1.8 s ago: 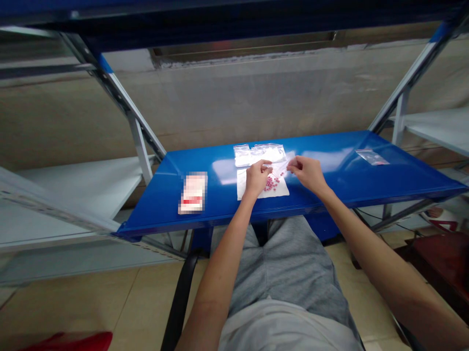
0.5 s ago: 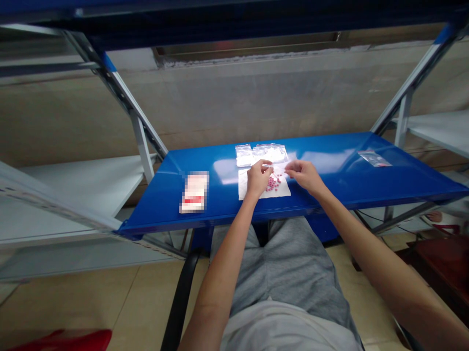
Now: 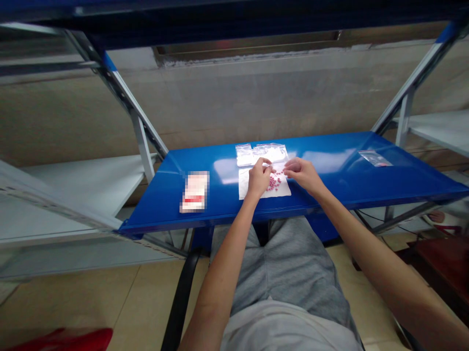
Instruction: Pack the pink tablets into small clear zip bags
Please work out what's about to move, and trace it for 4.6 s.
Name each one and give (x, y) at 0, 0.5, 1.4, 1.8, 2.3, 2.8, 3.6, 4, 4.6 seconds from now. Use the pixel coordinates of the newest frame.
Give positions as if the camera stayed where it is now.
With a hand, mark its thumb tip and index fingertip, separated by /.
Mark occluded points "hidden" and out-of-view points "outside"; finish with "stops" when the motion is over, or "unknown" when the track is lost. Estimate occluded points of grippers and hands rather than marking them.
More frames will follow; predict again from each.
right hand: (283, 172)/(285, 169) (285, 172)/(286, 170) (284, 172)/(294, 173) (282, 172)/(284, 168) (284, 171)/(282, 171) (281, 172)/(280, 172) (281, 174)/(283, 171) stops

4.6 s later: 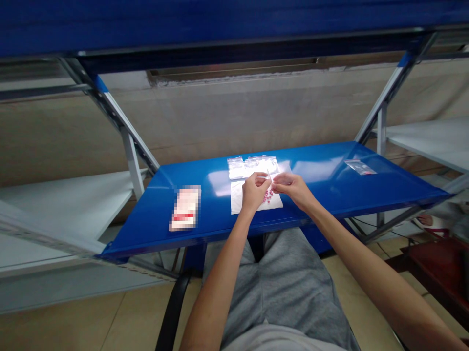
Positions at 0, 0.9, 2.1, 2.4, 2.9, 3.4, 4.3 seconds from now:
small clear zip bag: (270, 184) (279, 169) (272, 164) stops
small clear zip bag: (360, 167) (360, 167) (361, 164) (363, 162) (315, 171) (241, 188) (243, 198)
left hand: (270, 182)/(269, 177) (276, 167)/(268, 155) (360, 182)/(352, 166) (362, 182)/(361, 168) (314, 179)/(301, 162) (242, 191)/(236, 181) (235, 198)/(231, 189)
right hand: (271, 186)/(274, 182) (285, 168)/(283, 165) (373, 165)/(368, 158) (363, 171)/(358, 166) (321, 183)/(315, 169) (242, 181)/(245, 177) (257, 192)/(261, 187)

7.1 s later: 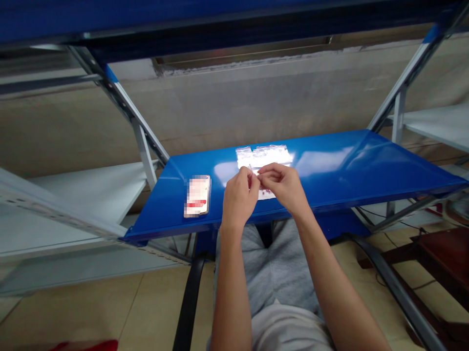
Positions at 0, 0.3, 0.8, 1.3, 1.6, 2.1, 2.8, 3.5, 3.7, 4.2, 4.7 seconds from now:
small clear zip bag: (256, 175) (256, 176) (262, 174) (260, 179) (260, 180) (258, 181) (263, 180) (263, 180) (263, 179) (266, 178) (270, 171)
left hand: (254, 177)/(254, 183) (253, 176)/(254, 184) (258, 180)/(257, 186) (248, 176)/(247, 173) (251, 174)/(253, 174) (248, 176)/(252, 175) (253, 180)/(255, 179) (257, 175)/(253, 178) (252, 171)/(254, 176) (260, 179)/(258, 181) (264, 177)/(262, 179)
right hand: (256, 178)/(259, 175) (258, 180)/(259, 177) (271, 169)/(277, 168) (272, 170)/(275, 166) (267, 175)/(265, 173) (270, 172)/(270, 173) (273, 171)/(275, 171) (272, 174)/(276, 174) (274, 173)/(277, 173) (277, 173)/(281, 173) (280, 167)/(283, 164)

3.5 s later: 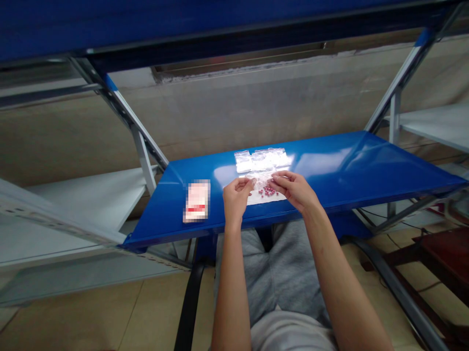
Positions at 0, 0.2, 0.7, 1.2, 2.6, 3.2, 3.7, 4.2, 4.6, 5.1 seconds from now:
small clear zip bag: (262, 184) (262, 183) (265, 182) (268, 174) (263, 165) stops
right hand: (271, 177)/(275, 177) (273, 177)/(276, 177) (275, 177)/(280, 177) (278, 170)/(282, 168) (269, 164)/(270, 160) (269, 160)/(274, 159) (272, 160)/(274, 160) (279, 157)/(270, 155) stops

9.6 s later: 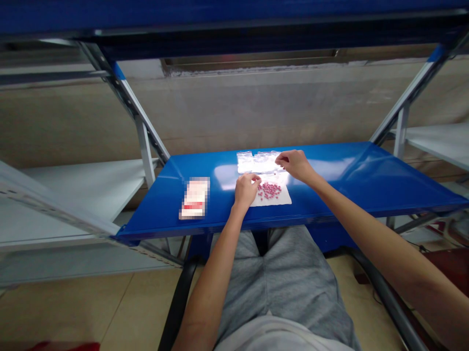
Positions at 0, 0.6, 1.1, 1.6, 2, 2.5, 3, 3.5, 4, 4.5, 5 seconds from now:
small clear zip bag: (269, 170) (273, 167) (284, 177) (289, 166) (284, 158) stops
left hand: (259, 181)/(261, 181) (262, 176)/(261, 173) (277, 175)/(278, 172) (287, 164)/(280, 154) (280, 156)/(278, 145) (248, 162)/(246, 156) (235, 189)/(235, 186) (234, 189)/(235, 187) (234, 190)/(235, 188) (235, 188)/(237, 190) (233, 186)/(238, 191)
right hand: (278, 161)/(276, 166) (281, 155)/(284, 160) (295, 175)/(302, 172) (296, 165)/(297, 161) (290, 157)/(287, 157) (299, 162)/(296, 161) (312, 179)/(311, 175) (312, 179)/(308, 176) (312, 179)/(309, 177) (310, 177)/(308, 178) (310, 170)/(308, 187)

